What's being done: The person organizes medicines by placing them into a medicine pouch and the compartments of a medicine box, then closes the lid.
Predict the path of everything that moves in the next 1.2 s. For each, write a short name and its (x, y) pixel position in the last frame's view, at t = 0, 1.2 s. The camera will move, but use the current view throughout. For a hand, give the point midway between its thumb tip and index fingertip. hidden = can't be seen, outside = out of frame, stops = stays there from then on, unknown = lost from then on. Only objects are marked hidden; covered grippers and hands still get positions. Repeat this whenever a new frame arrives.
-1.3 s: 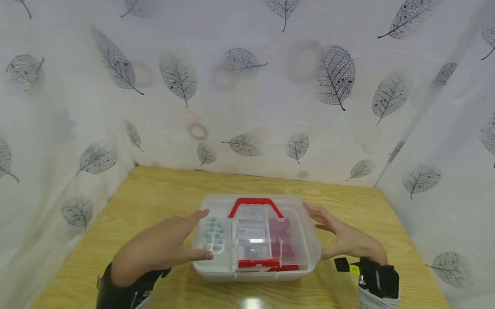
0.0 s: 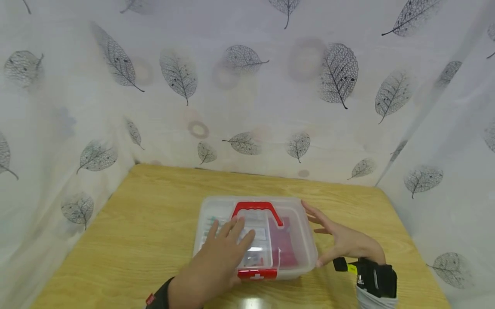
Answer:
clear plastic medicine box with red handle: (255, 239) (248, 209)
left hand: (248, 259) (245, 223)
right hand: (309, 230) (294, 208)

